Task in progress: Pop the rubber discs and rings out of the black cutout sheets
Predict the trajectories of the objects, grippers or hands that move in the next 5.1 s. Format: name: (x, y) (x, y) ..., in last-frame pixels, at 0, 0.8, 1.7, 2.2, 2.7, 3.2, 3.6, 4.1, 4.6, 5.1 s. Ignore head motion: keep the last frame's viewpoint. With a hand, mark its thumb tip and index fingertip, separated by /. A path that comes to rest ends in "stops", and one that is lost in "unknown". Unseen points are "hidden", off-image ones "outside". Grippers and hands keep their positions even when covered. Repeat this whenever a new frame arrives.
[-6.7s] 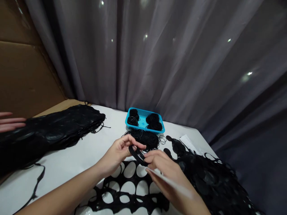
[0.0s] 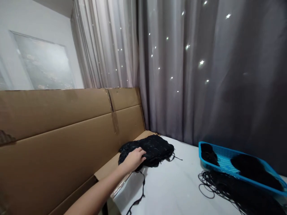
black rubber sheet with discs and rings: (147, 146) (150, 136) outside outside outside outside stops
black rubber disc: hidden hidden (178, 187) (183, 185) (185, 185) stops
black rubber disc: hidden hidden (194, 198) (199, 197) (200, 196) (201, 194) stops
black rubber disc: hidden hidden (214, 214) (220, 212) (220, 210) stops
black rubber disc: hidden hidden outside outside outside (199, 214) stops
black rubber disc: hidden hidden (175, 202) (180, 203) (181, 201) (182, 199) stops
black rubber disc: hidden hidden (162, 190) (167, 190) stops
left hand: (145, 161)/(146, 156) (153, 121)/(151, 119) (181, 182)/(180, 183) (173, 173)/(172, 169) outside/(195, 197) outside outside outside outside unknown

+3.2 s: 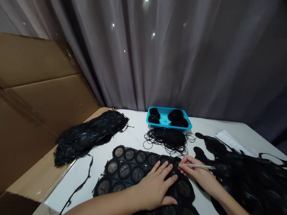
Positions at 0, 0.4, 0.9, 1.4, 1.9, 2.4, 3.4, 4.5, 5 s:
white flat stick tool: (198, 166) (196, 163) (195, 178) (213, 183) (209, 198) (207, 196) (204, 214) (179, 163) (172, 178)
black rubber disc: (180, 167) (180, 165) (181, 166) (187, 174) hidden hidden hidden hidden hidden
left hand: (180, 208)/(179, 176) (178, 206)/(182, 180) (178, 208)/(183, 183) outside/(183, 196) unknown
right hand: (179, 164)/(182, 169) (180, 166)/(182, 171) (181, 171)/(180, 176) (192, 173)/(193, 178) (186, 191)/(189, 199) (185, 190)/(190, 200) (186, 196)/(182, 196) (166, 164)/(172, 170) (171, 167)/(166, 165)

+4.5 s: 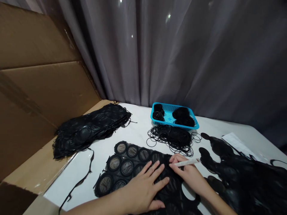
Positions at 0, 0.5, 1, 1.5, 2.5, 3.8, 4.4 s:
white flat stick tool: (186, 162) (176, 176) (164, 143) (128, 146) (143, 134) (139, 151) (154, 153)
black rubber disc: (169, 161) (171, 159) (152, 144) hidden hidden hidden hidden
black rubber disc: (121, 148) (121, 148) (121, 148) (119, 152) (136, 135) hidden hidden
black rubber disc: (132, 151) (132, 151) (132, 151) (132, 151) (132, 151) (134, 145) hidden
left hand: (163, 209)/(170, 179) (166, 210)/(170, 179) (143, 191)/(144, 167) (124, 189)/(128, 168) (125, 188)/(129, 167) (126, 182)/(130, 163) (137, 189)/(143, 168)
right hand: (171, 162)/(177, 169) (175, 165)/(169, 163) (152, 143)/(156, 148) (119, 151)/(123, 154) (134, 133)/(137, 137) (137, 145)/(135, 150) (143, 157)/(144, 161)

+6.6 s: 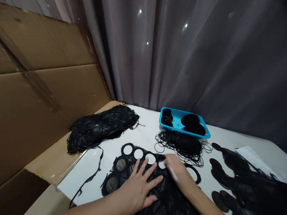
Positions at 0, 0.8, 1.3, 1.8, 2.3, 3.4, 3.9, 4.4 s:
white flat stick tool: (172, 171) (198, 192) (197, 191) outside (195, 178) (195, 166) (157, 181) (159, 177)
black rubber disc: hidden (180, 192) (180, 192) (177, 189) (177, 167) hidden hidden hidden
black rubber disc: (162, 184) (162, 184) (162, 184) (162, 184) (162, 184) (177, 165) hidden hidden
left hand: (153, 197)/(164, 178) outside/(180, 204) unknown
right hand: (168, 161)/(164, 162) (182, 190)/(185, 199) (180, 190)/(185, 200) (182, 193)/(175, 195) (182, 171)/(179, 173) (181, 163)/(179, 165) (147, 177)/(145, 183) (147, 179)/(148, 186)

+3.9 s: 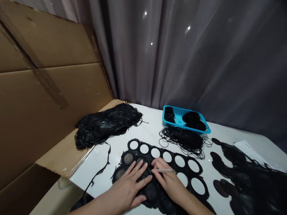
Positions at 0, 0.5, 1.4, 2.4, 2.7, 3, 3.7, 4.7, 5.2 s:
white flat stick tool: (164, 171) (165, 167) (188, 147) (149, 161) (138, 187) (166, 137) (135, 155) (261, 175) hidden
black rubber disc: (153, 170) (153, 170) (172, 147) hidden hidden hidden hidden hidden hidden
black rubber disc: (140, 162) (140, 162) (140, 162) (140, 162) (140, 164) (155, 141) hidden hidden hidden
black rubber disc: (129, 159) (129, 159) (129, 159) (129, 159) (129, 159) (129, 159) (127, 161) (218, 168) hidden
left hand: (141, 198)/(153, 177) (141, 198)/(153, 177) (140, 196)/(154, 179) (126, 188)/(139, 173) (126, 188)/(139, 172) (128, 189)/(139, 175) (124, 185)/(128, 171) (122, 174)/(126, 168) (123, 170)/(126, 166)
right hand: (154, 168)/(152, 173) (154, 169)/(155, 175) (173, 144)/(173, 150) (141, 165)/(141, 168) (142, 171)/(135, 172) (155, 138)/(155, 143) (128, 161)/(128, 164) (210, 155)/(216, 166) unknown

